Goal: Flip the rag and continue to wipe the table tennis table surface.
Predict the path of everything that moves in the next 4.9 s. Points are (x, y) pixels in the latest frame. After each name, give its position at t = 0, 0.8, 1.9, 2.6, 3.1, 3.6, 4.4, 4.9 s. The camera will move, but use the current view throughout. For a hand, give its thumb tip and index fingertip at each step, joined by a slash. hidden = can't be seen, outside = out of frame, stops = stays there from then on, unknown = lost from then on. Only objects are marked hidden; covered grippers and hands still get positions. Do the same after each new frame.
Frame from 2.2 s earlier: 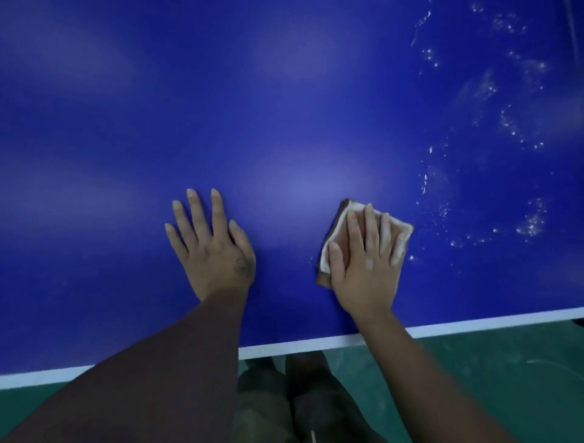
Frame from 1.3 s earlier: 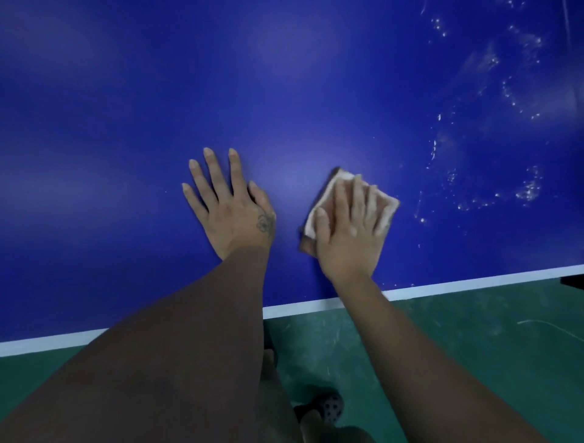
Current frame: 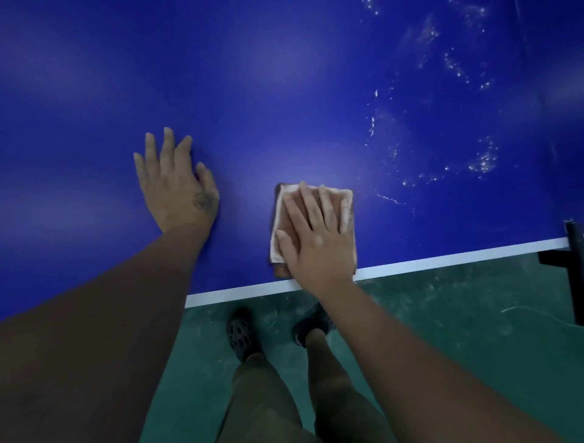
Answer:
folded brown and white rag: (313, 228) (337, 177) (401, 113) (399, 95) (358, 51) (320, 45) outside outside
left hand: (194, 163)/(178, 140) (265, 144)/(244, 120) (260, 148)/(244, 121) (260, 150)/(243, 122) (260, 150)/(242, 125) (269, 119)/(254, 99) (294, 41)/(272, 18) (294, 42)/(272, 20)
right hand: (284, 227)/(293, 195) (311, 181)/(312, 149) (376, 113)/(386, 89) (378, 96)/(387, 75) (337, 53)/(340, 25) (303, 47)/(297, 18) outside outside

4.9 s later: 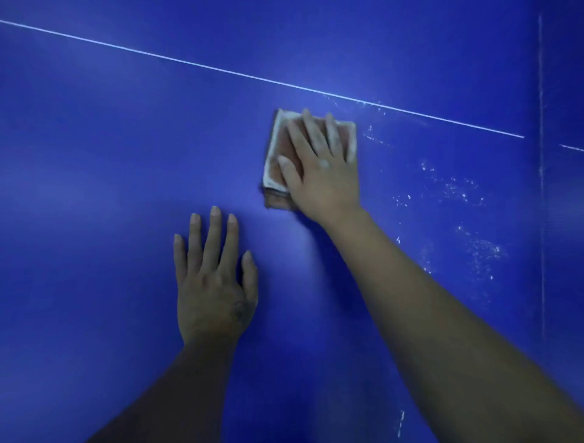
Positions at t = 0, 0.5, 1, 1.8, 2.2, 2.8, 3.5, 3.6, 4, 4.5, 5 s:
folded brown and white rag: (309, 159) (377, 197) (418, 145) (464, 218) (490, 172) (476, 299) (492, 326) (489, 349) (484, 286) (455, 250) (386, 383)
left hand: (240, 251)/(222, 217) (241, 249)/(223, 216) (242, 250)/(225, 216) (305, 272)/(280, 239) (305, 271)/(281, 238) (304, 270)/(281, 238) (303, 270)/(281, 237) (303, 271)/(281, 238) (301, 270)/(280, 238) (305, 270)/(284, 237) (306, 323)/(290, 286)
right hand: (285, 158)/(295, 123) (355, 196)/(368, 161) (398, 144)/(412, 113) (444, 217)/(461, 184) (464, 170)/(474, 138) (450, 294)/(465, 258) (464, 320)/(473, 282) (459, 342)/(467, 302) (462, 278)/(482, 245) (437, 241)/(462, 215) (363, 388)/(367, 342)

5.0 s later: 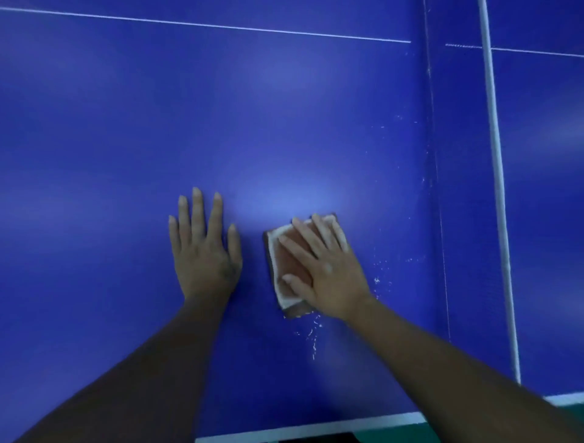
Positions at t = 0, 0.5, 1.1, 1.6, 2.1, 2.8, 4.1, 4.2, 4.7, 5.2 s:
folded brown and white rag: (306, 263) (384, 163) (377, 127) (391, 211) (390, 196) (390, 310) (310, 372) (308, 394) (393, 280) (372, 404)
left hand: (228, 223)/(210, 195) (235, 296)/(213, 265) stops
right hand: (288, 270)/(287, 234) (364, 164)/(373, 133) (357, 132)/(359, 100) (369, 212)/(378, 181) (370, 197)/(378, 165) (374, 302)/(404, 282) (292, 373)/(290, 336) (291, 401)/(285, 362) (369, 272)/(380, 241) (350, 394)/(362, 359)

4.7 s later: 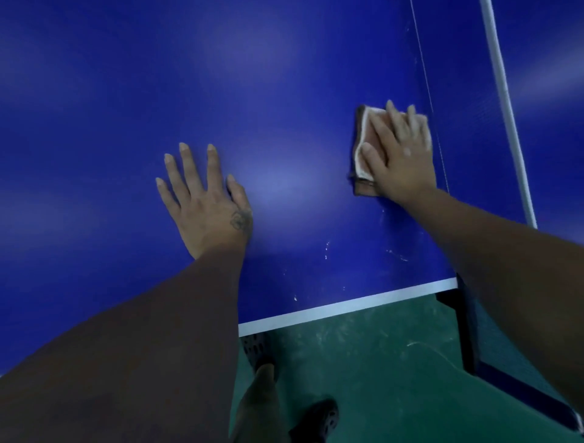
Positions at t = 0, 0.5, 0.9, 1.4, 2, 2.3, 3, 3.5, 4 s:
folded brown and white rag: (391, 152) (385, 275) (316, 270) (329, 267) (387, 193) (388, 282) (368, 288) (344, 290) (368, 279)
left hand: (225, 176)/(201, 147) (225, 176)/(202, 146) (226, 176)/(201, 146) (230, 178)/(204, 146) (258, 234)/(239, 200) stops
right hand: (366, 144)/(373, 116) (361, 269)/(370, 237) (289, 264)/(296, 229) (302, 257)/(314, 223) (366, 183)/(374, 155) (376, 271)/(393, 250) (347, 281)/(357, 251) (316, 294)/(323, 256) (343, 271)/(351, 238)

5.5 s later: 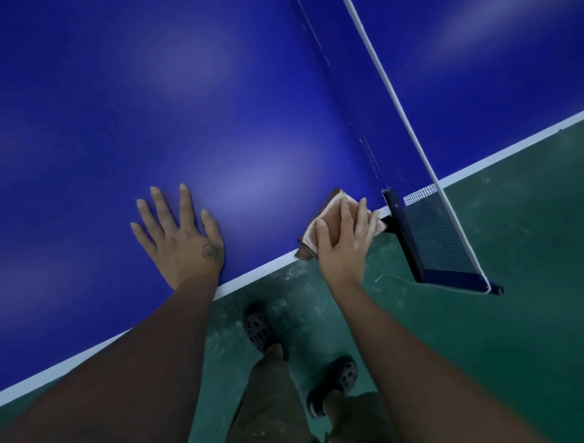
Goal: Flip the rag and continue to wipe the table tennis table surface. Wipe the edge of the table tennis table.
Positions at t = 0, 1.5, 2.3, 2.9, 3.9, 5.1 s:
folded brown and white rag: (339, 226) outside outside (519, 288) (418, 198) (462, 167)
left hand: (201, 211)/(174, 188) outside outside (476, 149)/(471, 138) (440, 142)/(455, 124) (440, 138)/(453, 124)
right hand: (322, 222)/(345, 199) outside outside (522, 291)/(531, 304) (424, 190)/(423, 207) (483, 155)/(466, 175)

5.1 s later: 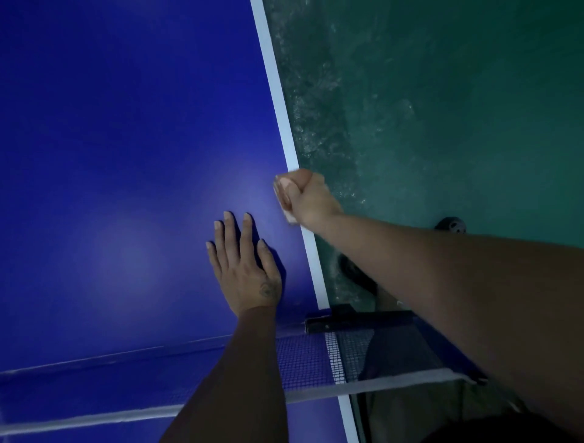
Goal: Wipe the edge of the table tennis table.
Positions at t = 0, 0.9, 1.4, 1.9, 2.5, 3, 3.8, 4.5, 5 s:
folded brown and white rag: (294, 194) (300, 209) (283, 157) (276, 125) (269, 87) (269, 77) (270, 78) (263, 38) outside
left hand: (254, 241)/(240, 216) (251, 242)/(239, 217) (212, 127)/(189, 111) (217, 120)/(188, 112) (214, 123)/(188, 113) (216, 124)/(188, 112) (215, 124)/(188, 112) (194, 38)/(168, 26) outside
right hand: (284, 174)/(303, 178) (280, 192)/(301, 195) (266, 137)/(291, 144) (260, 108)/(281, 119) (249, 63)/(271, 78) (248, 58)/(275, 70) (251, 59)/(285, 54) (241, 23)/(263, 26) outside

